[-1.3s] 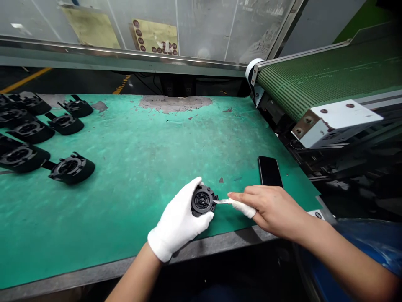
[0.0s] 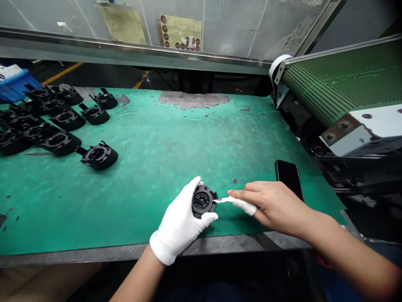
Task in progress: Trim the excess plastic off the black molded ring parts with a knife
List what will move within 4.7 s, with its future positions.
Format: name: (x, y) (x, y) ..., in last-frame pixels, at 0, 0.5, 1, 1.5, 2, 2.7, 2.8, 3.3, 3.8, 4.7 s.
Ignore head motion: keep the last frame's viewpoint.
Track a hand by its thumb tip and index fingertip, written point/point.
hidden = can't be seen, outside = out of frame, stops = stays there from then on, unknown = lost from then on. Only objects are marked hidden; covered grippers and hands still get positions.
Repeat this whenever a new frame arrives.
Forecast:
black molded plastic ring part: (203, 201) (191, 198) (191, 196) (191, 197) (195, 211) (196, 211) (197, 211) (197, 210) (197, 209) (193, 203)
slim metal trimming knife: (231, 200) (239, 193) (222, 179) (235, 163) (217, 207) (219, 208) (219, 207) (218, 207) (218, 207) (225, 211)
left hand: (213, 214)/(199, 180) (184, 208)/(175, 169) (200, 206)/(186, 177) (201, 209)/(187, 178) (202, 237)/(202, 189) (203, 234)/(202, 189) (202, 233)/(202, 189) (203, 232)/(202, 189) (204, 230)/(202, 189) (192, 229)/(199, 180)
right hand: (249, 197)/(233, 189) (254, 198)/(234, 188) (240, 180)/(225, 172) (247, 175)/(232, 164) (229, 211)/(217, 204) (235, 214)/(220, 203) (235, 214)/(219, 203) (234, 213)/(219, 204) (237, 218)/(222, 204) (236, 218)/(221, 209)

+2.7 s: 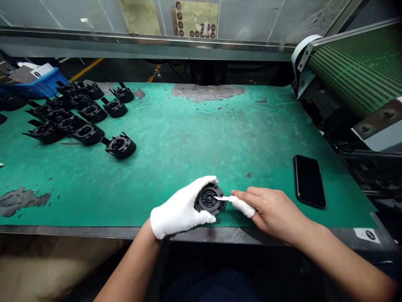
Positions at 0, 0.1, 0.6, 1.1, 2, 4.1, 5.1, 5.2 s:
black molded plastic ring part: (210, 200) (210, 200) (210, 199) (211, 198) (207, 192) (203, 206) (212, 197) (212, 198)
slim metal trimming knife: (232, 199) (232, 198) (231, 198) (231, 198) (238, 202) (225, 203) (229, 200) (229, 201)
left hand: (216, 222)/(215, 180) (215, 221)/(215, 180) (216, 220)/(215, 180) (217, 219)/(215, 180) (206, 216)/(212, 170) (217, 215)/(195, 184) (228, 209)/(204, 179) (228, 209)/(204, 179)
right hand: (249, 205)/(232, 194) (248, 205)/(232, 194) (247, 205)/(231, 195) (250, 209)/(234, 195) (250, 210)/(233, 200) (231, 211)/(221, 199) (249, 212)/(230, 202) (251, 213)/(231, 203)

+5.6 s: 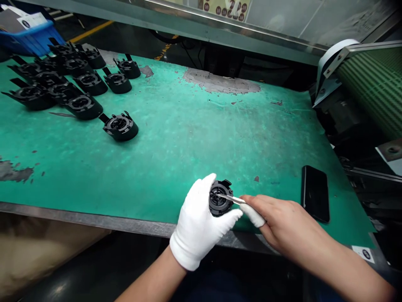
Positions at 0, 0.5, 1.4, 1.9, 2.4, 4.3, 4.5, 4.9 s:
black molded plastic ring part: (220, 198) (218, 198) (222, 192) (224, 198) (240, 204) (240, 204) (236, 207) (235, 205)
slim metal trimming knife: (237, 200) (240, 206) (241, 194) (242, 210) (238, 182) (259, 181) (252, 214) (251, 206)
left hand: (236, 212)/(214, 176) (236, 211)/(214, 176) (236, 210)/(216, 177) (236, 209)/(215, 177) (226, 238)/(196, 200) unknown
right hand: (260, 216)/(238, 201) (265, 217)/(241, 205) (256, 200)/(247, 200) (258, 221)/(246, 217) (244, 200)/(232, 185) (263, 201)/(246, 187) (274, 229)/(252, 209) (272, 224)/(253, 203)

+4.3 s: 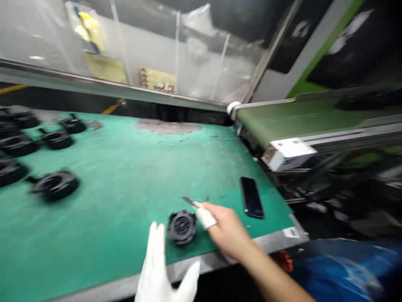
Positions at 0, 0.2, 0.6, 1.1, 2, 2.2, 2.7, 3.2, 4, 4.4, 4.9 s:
black molded plastic ring part: (182, 227) (175, 235) (178, 235) (182, 237) (183, 235) (184, 233) (185, 233) (186, 233) (179, 230) (183, 232) (187, 236)
slim metal trimming knife: (197, 206) (201, 239) (202, 232) (206, 243) (202, 235) (202, 233) (206, 227) (211, 241) (203, 236) (211, 230) (209, 248)
right hand: (201, 222)/(189, 215) (218, 246)/(201, 235) (219, 242)/(204, 229) (221, 258)/(205, 242) (216, 241)/(203, 231) (217, 241)/(205, 230) (218, 237)/(204, 227) (227, 250)/(212, 236) (217, 234)/(204, 231) (223, 235)/(211, 229) (220, 259)/(205, 257)

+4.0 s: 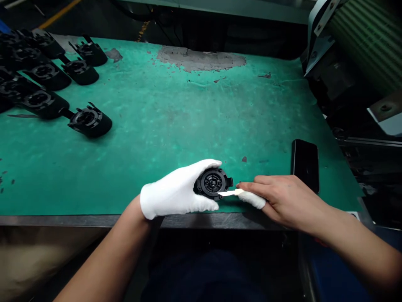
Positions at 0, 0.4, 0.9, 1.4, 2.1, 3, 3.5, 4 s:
black molded plastic ring part: (213, 184) (217, 187) (221, 191) (219, 191) (203, 186) (207, 188) (210, 188) (206, 191)
slim metal trimming knife: (237, 192) (247, 190) (243, 205) (242, 208) (256, 197) (229, 184) (227, 185) (235, 200)
left hand: (216, 207)/(223, 164) (226, 205)/(222, 167) (236, 209)/(216, 171) (236, 209)/(215, 170) (207, 191)/(195, 152) (219, 195)/(200, 164) (220, 191)/(200, 165) (215, 201)/(202, 163)
right hand: (254, 195)/(238, 188) (262, 199)/(247, 188) (256, 220)/(238, 212) (254, 219)/(235, 210) (273, 208)/(250, 197) (245, 194)/(230, 182) (240, 195)/(228, 182) (255, 212)/(232, 197)

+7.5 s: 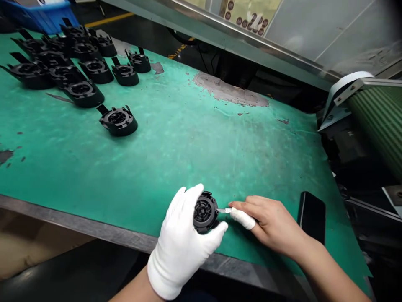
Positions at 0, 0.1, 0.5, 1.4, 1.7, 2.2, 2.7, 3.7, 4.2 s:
black molded plastic ring part: (205, 212) (206, 212) (206, 212) (197, 271) (197, 269) (199, 270) outside (190, 270) (191, 274)
slim metal trimming knife: (232, 211) (231, 211) (238, 182) (226, 292) (216, 283) (217, 270) outside (207, 278) (205, 270)
left hand: (221, 221)/(203, 188) (221, 221)/(204, 188) (220, 221)/(203, 188) (186, 256)/(202, 242) (186, 258)/(197, 242) (189, 261)/(199, 247) unknown
right hand: (239, 217)/(229, 210) (240, 215)/(230, 208) (245, 189)/(235, 182) (236, 294)/(209, 294) (225, 285)/outside (224, 275)/outside outside/(219, 290) (212, 285)/(198, 300) (211, 277)/(197, 293)

